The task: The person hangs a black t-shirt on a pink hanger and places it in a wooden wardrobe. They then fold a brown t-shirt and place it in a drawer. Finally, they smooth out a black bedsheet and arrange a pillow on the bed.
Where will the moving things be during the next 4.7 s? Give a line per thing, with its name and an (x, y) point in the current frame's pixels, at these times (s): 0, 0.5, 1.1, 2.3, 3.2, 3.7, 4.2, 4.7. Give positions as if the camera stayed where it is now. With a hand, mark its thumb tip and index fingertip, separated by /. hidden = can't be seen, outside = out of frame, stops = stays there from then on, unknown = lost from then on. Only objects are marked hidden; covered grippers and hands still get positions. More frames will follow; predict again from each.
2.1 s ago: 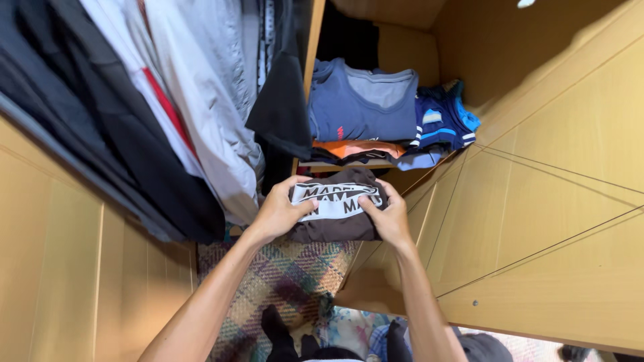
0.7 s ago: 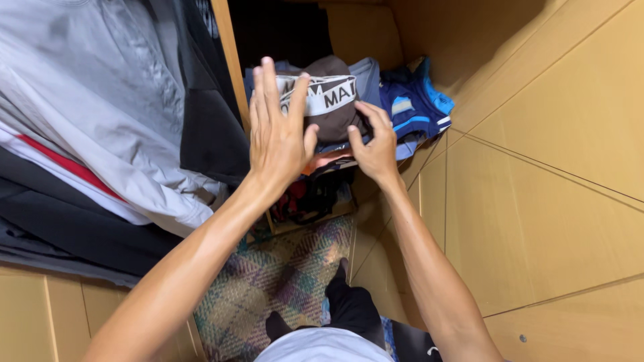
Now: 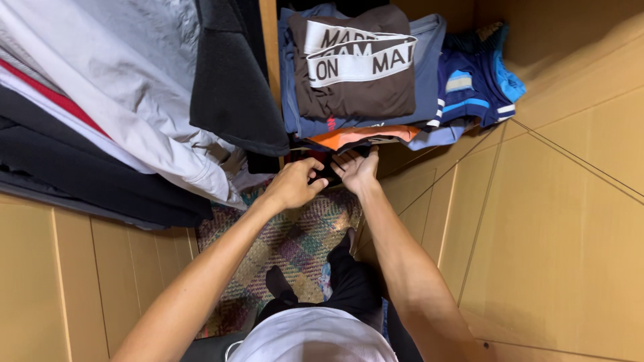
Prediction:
brown printed t-shirt: (354, 64) (354, 64) (354, 64) (356, 66) (428, 140) (370, 167) (361, 166) (365, 165)
wooden drawer: hidden (358, 146) (384, 187) (402, 203) stops
left hand: (325, 183)/(318, 167) (321, 187)/(314, 169) (320, 197)/(313, 189) (351, 112)/(355, 53) (376, 172)/(409, 164) (330, 188)/(349, 176) (344, 206)/(343, 170) (343, 209)/(350, 167)
right hand: (375, 146)/(346, 147) (386, 141)/(354, 140) (394, 191)/(358, 186) (402, 76)/(419, 67) (458, 151)/(469, 120) (395, 165)/(406, 149) (372, 166)/(380, 150) (374, 178)/(385, 153)

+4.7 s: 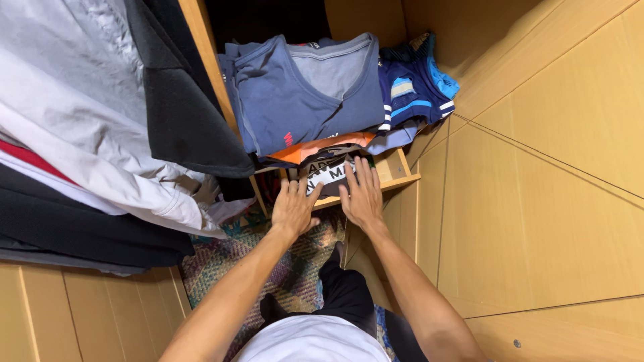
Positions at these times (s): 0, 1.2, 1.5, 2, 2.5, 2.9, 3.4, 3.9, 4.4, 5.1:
wooden drawer: (340, 198) (349, 189) (345, 186) (344, 175) (342, 184) (341, 186) (346, 181) (344, 176) (338, 161) (341, 159)
left hand: (318, 221)/(319, 180) (313, 225)/(325, 202) (315, 219)/(322, 196) (310, 193)/(314, 180) (310, 192)/(310, 188) (310, 198)/(312, 193) (305, 203)/(310, 185) (308, 221)/(310, 197) (309, 208)/(314, 185) (320, 199)/(328, 180)
right hand: (342, 187)/(349, 162) (349, 200)/(373, 185) (359, 201)/(371, 184) (348, 197)/(362, 173) (350, 194)/(361, 172) (334, 199)/(339, 160) (344, 195)/(365, 167) (352, 199)/(372, 178) (348, 184)/(367, 159) (375, 164)/(396, 150)

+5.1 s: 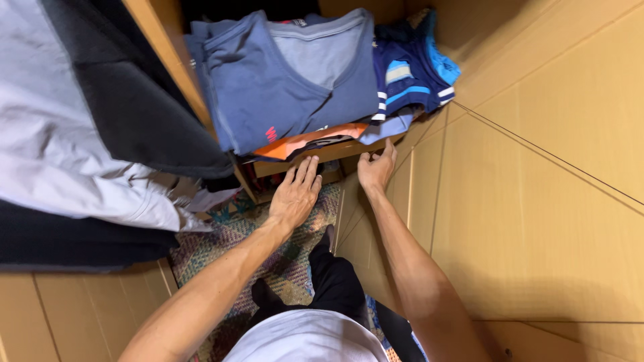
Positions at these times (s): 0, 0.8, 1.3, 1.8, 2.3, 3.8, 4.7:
wooden drawer: (330, 154) (329, 151) (326, 154) hidden hidden (306, 149) (306, 149)
left hand: (309, 193)/(317, 172) (318, 190)/(326, 170) (311, 201)/(316, 175) (298, 175)/(300, 161) (294, 193)/(293, 162) (315, 300)/(313, 270) outside
right hand: (367, 153)/(389, 138) (386, 169)/(392, 168) (356, 160)/(365, 144) (330, 162)/(337, 164) (322, 167)/(326, 155) (347, 313)/(336, 282) outside

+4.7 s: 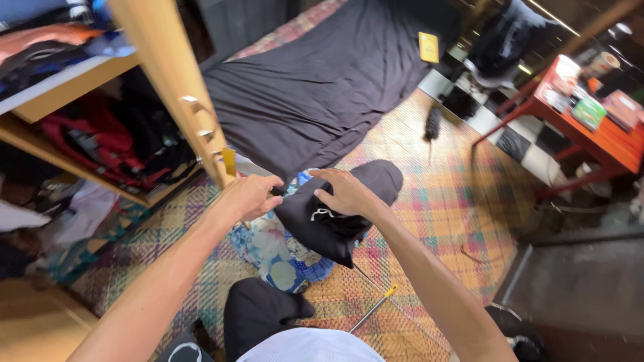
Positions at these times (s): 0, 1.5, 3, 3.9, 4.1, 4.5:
left hand: (280, 202)/(279, 184) (514, 130)/(520, 118) (535, 18)/(531, 13) outside outside outside
right hand: (318, 194)/(310, 171) (561, 147)/(573, 123) (587, 25)/(585, 9) outside outside outside

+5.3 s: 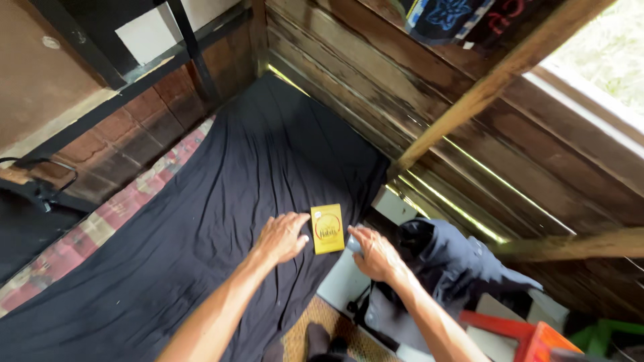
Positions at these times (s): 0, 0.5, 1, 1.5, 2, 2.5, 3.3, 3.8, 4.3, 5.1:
yellow book: (327, 228) (327, 228) (327, 226) (329, 231) (387, 261) (408, 290) (386, 290) hidden hidden hidden
left hand: (305, 238)/(304, 214) (305, 243)/(305, 229) (320, 235)/(319, 227) (320, 226)/(322, 223) (372, 250)/(374, 251) (394, 285)/(401, 277) (295, 243)/(299, 234) (199, 294)/(196, 287) (135, 353)/(124, 345) outside
right hand: (355, 255)/(352, 226) (328, 251)/(325, 232) (334, 254)/(335, 238) (339, 251)/(345, 233) (391, 274)/(407, 268) (412, 303)/(430, 295) (324, 248)/(319, 241) (231, 268)/(222, 265) (157, 297)/(145, 294) (79, 308)/(69, 298)

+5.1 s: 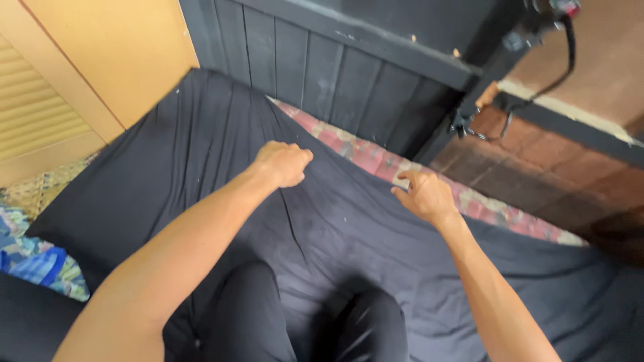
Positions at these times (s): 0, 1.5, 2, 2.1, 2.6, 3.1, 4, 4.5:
black bedsheet: (322, 226) (325, 191) (333, 170) (335, 168) (327, 176) (326, 186) (277, 166) (276, 156)
left hand: (295, 171)/(299, 164) (327, 134)/(327, 132) (336, 115)/(334, 116) (336, 113)/(334, 114) (339, 115)/(333, 124) (344, 128)/(331, 132) (271, 102)/(268, 93) (262, 87)/(260, 87)
right hand: (394, 192)/(401, 178) (359, 152)/(362, 149) (365, 130)/(368, 131) (364, 129)/(368, 130) (341, 137)/(353, 129) (342, 136)/(352, 146) (304, 130)/(315, 115) (301, 131)/(311, 112)

